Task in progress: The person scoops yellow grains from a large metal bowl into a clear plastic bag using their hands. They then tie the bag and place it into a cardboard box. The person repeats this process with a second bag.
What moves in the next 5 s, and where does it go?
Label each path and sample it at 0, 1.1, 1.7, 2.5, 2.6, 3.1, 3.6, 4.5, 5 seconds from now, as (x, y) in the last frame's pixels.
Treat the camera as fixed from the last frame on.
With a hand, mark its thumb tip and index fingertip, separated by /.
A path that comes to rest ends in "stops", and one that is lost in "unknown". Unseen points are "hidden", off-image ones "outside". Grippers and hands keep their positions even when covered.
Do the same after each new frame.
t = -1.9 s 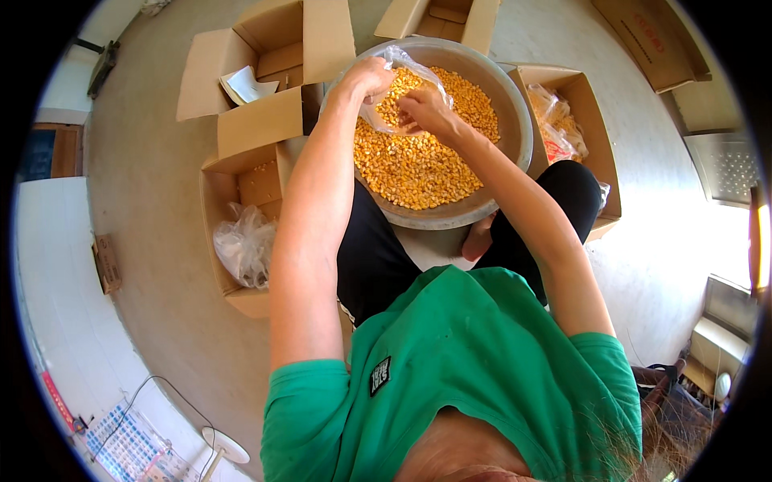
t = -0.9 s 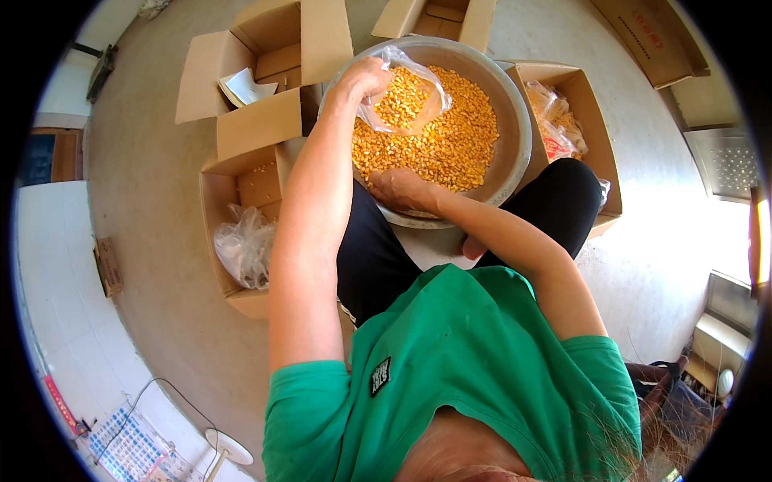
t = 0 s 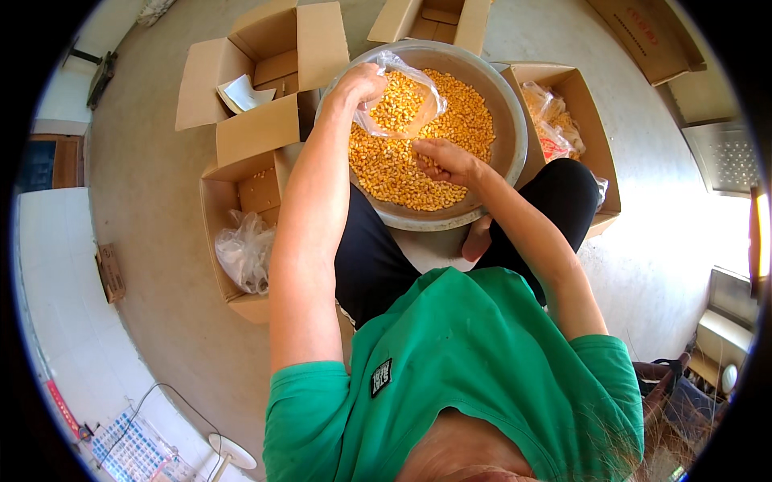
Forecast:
clear plastic bag of corn kernels: (399, 98) (394, 89) (425, 91) (445, 80) (443, 86) (446, 93) (439, 96) (405, 112) (401, 112)
left hand: (381, 80)/(375, 82) (366, 57)/(361, 62) (379, 62)/(375, 69) (370, 34)/(365, 23) (363, 39)/(360, 33) (415, 50)/(415, 36) (403, 125)/(397, 94) (408, 99)/(413, 99) (395, 99)/(395, 91)
right hand: (413, 144)/(420, 159) (432, 78)/(428, 84) (469, 59)/(462, 70) (498, 46)/(488, 53) (483, 46)/(476, 52) (409, 80)/(404, 72) (407, 69)/(401, 71) (429, 108)/(433, 103) (411, 108)/(409, 107)

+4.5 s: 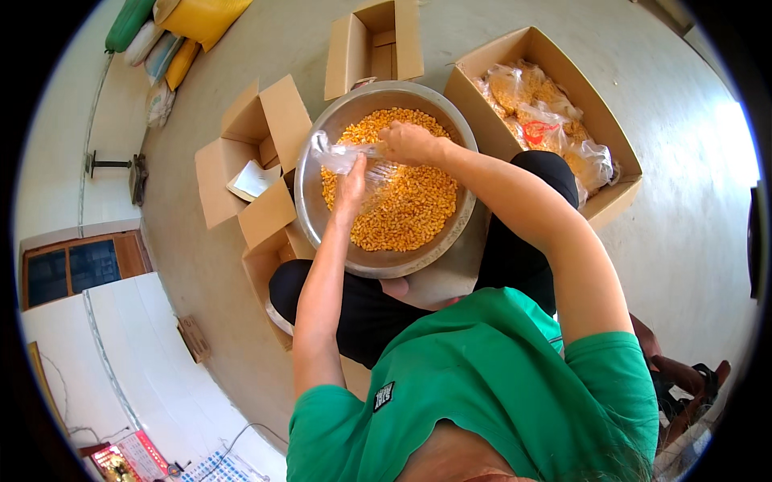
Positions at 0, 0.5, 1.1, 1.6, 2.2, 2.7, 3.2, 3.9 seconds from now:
clear plastic bag of corn kernels: (365, 165) (362, 167) (388, 156) (398, 157) (387, 178) (387, 170) (381, 167) (393, 174)
left hand: (362, 154)/(372, 148) (354, 156)/(355, 146) (369, 154)/(365, 144) (380, 150)/(371, 141) (369, 141)/(367, 140) (354, 140)/(359, 137) (345, 141)/(347, 143) (377, 176)/(375, 143)
right hand: (384, 153)/(387, 146) (363, 164)/(364, 161) (378, 186)/(368, 147) (380, 176)/(370, 159) (383, 187)/(372, 158) (381, 168)/(383, 154) (380, 161)/(378, 156) (391, 165)/(386, 155)

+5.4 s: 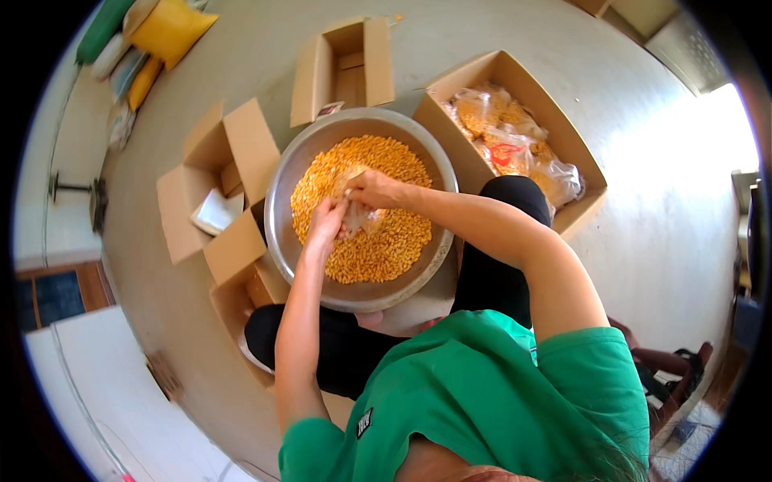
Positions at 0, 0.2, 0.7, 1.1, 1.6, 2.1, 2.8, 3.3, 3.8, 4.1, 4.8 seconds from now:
clear plastic bag of corn kernels: (355, 205) (357, 188) (366, 107) (469, 95) (497, 92) stops
left hand: (347, 198)/(347, 206) (346, 190)/(348, 195) (331, 185)/(320, 175) (371, 188)/(345, 176) (375, 193)/(351, 178) (377, 191)/(354, 176) (391, 208)/(368, 192) (323, 195)/(305, 190) (340, 188)/(330, 183) (358, 197)/(350, 191) (337, 164)/(332, 156)
right hand: (348, 193)/(350, 198) (344, 178)/(343, 178) (355, 140)/(352, 131) (475, 104)/(475, 98) (510, 93)/(508, 92) (498, 108)/(498, 101) (468, 116)/(463, 101) (357, 158)/(346, 151) (354, 180)/(344, 173) (372, 190)/(364, 185) (349, 163)/(339, 157)

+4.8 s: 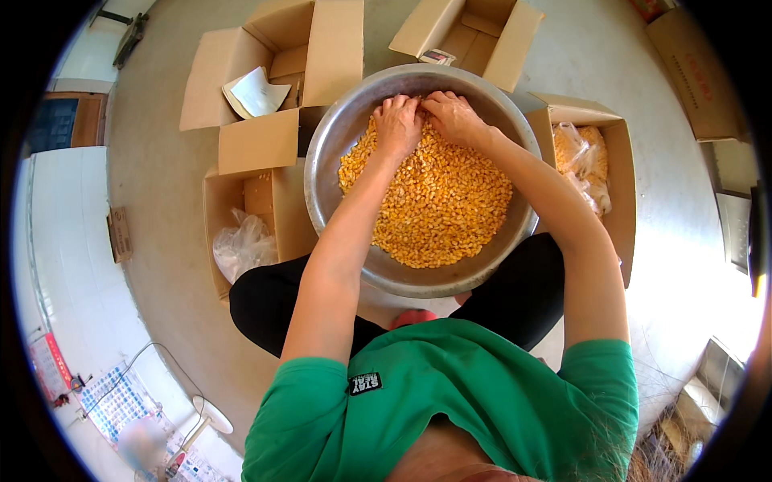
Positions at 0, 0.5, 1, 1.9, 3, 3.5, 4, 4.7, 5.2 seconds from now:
clear plastic bag: (242, 245) (242, 245) (242, 245) (248, 253) (257, 163) (410, 143) (422, 132) (440, 152) (424, 149)
left hand: (418, 116)/(416, 104) (436, 173)/(431, 168) (391, 164)/(378, 150) (235, 268)/(227, 262) (161, 220)/(150, 204) (358, 123)/(369, 111) (357, 109)/(367, 95) (428, 149)/(396, 89) (380, 115)/(387, 125)
right hand: (431, 122)/(422, 110) (446, 175)/(442, 176) (479, 191)/(481, 189) (450, 218)/(447, 202) (366, 203)/(363, 176) (449, 100)/(436, 98) (417, 123)/(410, 114) (445, 119)/(454, 115) (457, 107)/(462, 96)

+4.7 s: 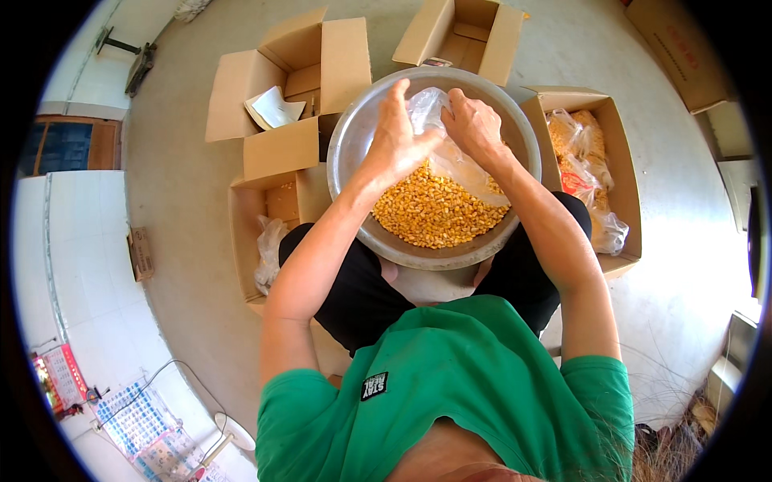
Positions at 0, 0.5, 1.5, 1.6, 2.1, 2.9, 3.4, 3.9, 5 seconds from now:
clear plastic bag: (449, 147) (433, 144) (462, 124) (467, 116) (435, 114) (445, 131) (470, 138) (467, 131) (413, 139)
left hand: (436, 130)/(405, 84) (394, 103)/(400, 112) (479, 204)/(465, 208) (478, 205)/(463, 201) (352, 89)/(354, 94) (436, 153)/(435, 130) (449, 197)/(453, 147) (428, 128)/(419, 121) (369, 98)/(380, 117)
right hand: (449, 110)/(456, 107) (457, 97)/(460, 88) (478, 99)/(447, 76) (470, 103)/(458, 69) (442, 136)/(452, 113) (433, 142)/(415, 127) (459, 95)/(421, 83) (428, 118)/(426, 121) (413, 224)/(406, 212)

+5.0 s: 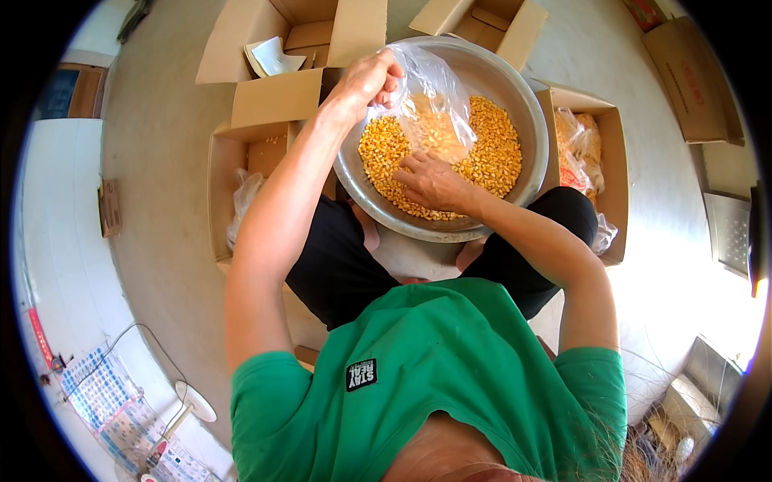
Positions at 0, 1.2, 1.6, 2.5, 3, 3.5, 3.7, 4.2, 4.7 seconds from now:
left hand: (393, 52)/(399, 74) (399, 52)/(411, 74) (414, 79)/(415, 103) (398, 94)/(392, 102) (404, 83)/(398, 99) (403, 81)/(393, 102) (405, 80)/(392, 101) (402, 82)/(388, 101) (396, 85)/(379, 101)
right hand: (410, 191)/(405, 178) (417, 176)/(425, 175) (432, 106)/(429, 121) (454, 79)/(446, 81) (462, 88)/(458, 97) (445, 153)/(456, 144) (435, 167)/(448, 157) (434, 169)/(446, 163) (443, 149)/(448, 155)

